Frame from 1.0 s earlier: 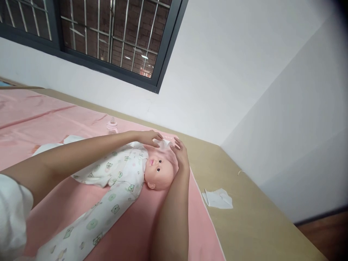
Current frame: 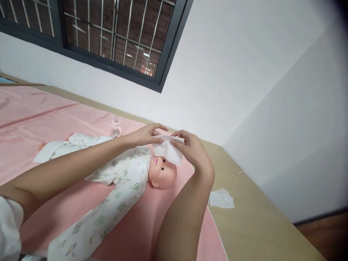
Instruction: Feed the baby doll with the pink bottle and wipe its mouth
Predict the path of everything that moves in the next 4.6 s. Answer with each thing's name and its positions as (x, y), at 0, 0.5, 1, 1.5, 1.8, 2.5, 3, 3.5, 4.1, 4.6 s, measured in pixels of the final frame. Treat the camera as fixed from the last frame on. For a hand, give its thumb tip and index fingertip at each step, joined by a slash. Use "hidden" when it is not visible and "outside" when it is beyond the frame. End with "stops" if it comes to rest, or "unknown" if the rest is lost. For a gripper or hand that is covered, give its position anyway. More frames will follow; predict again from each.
white tissue: (169, 149) (167, 151) (155, 145) (150, 156) (147, 161) (144, 152) (145, 166) (147, 166) (149, 160) (151, 158)
left hand: (165, 142)/(168, 131) (165, 151)/(164, 154) (149, 134)/(152, 140) (152, 151)/(151, 156) (150, 155)/(148, 159) (149, 143)/(154, 142) (152, 166)/(144, 163) (151, 162)/(145, 161) (148, 155)/(147, 157) (146, 152)/(149, 156)
right hand: (173, 141)/(171, 138) (173, 136)/(169, 134) (174, 136)/(172, 132) (170, 138)/(164, 135) (156, 145)/(154, 141) (159, 145)/(159, 137) (170, 144)/(166, 142) (171, 148)/(169, 145) (169, 148)/(166, 146) (167, 150)/(165, 146)

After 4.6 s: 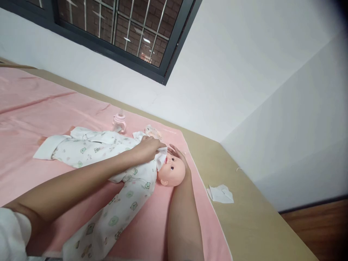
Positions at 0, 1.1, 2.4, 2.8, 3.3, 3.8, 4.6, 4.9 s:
white tissue: (161, 157) hidden (160, 163) (159, 162) (161, 157) (161, 155) (162, 160) (162, 144)
right hand: (175, 148)/(172, 144) (173, 148)/(170, 143) (171, 149)/(170, 145) (171, 148)/(169, 146) (170, 148)/(169, 144) (171, 147)/(168, 145) (171, 147)/(169, 144) (182, 141)/(179, 137)

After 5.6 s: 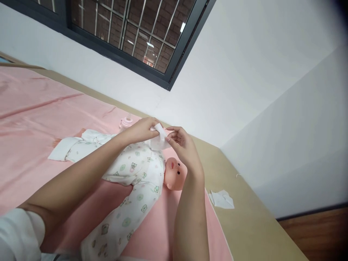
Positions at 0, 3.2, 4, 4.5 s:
pink baby bottle: (127, 123) (124, 125) (157, 134) (159, 135)
clear bottle cap: hidden hidden (185, 131) (174, 132)
left hand: (156, 133)/(162, 135) (128, 129)/(126, 121) (155, 141)/(161, 123) (159, 143)/(168, 129)

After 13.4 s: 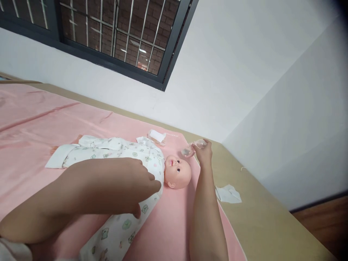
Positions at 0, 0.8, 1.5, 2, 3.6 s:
pink baby bottle: (189, 151) (160, 135) (160, 138) (145, 130) (123, 128)
clear bottle cap: (201, 144) (175, 129) (175, 132) (196, 135) (190, 156)
left hand: (135, 200)/(137, 196) (158, 144)/(167, 126) (154, 145)/(160, 137) (146, 136)/(148, 127) (122, 133)/(120, 128)
right hand: (193, 145)/(203, 140) (167, 129)/(172, 122) (173, 125)/(170, 127) (190, 129)/(197, 126) (190, 151)/(194, 153)

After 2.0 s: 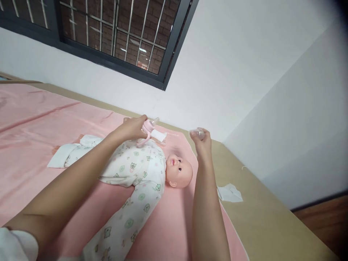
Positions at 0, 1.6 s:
pink baby bottle: (146, 130) (124, 128)
clear bottle cap: (198, 134) (192, 155)
left hand: (148, 136)/(149, 127) (123, 132)/(121, 127)
right hand: (192, 129)/(199, 126) (191, 151)/(195, 153)

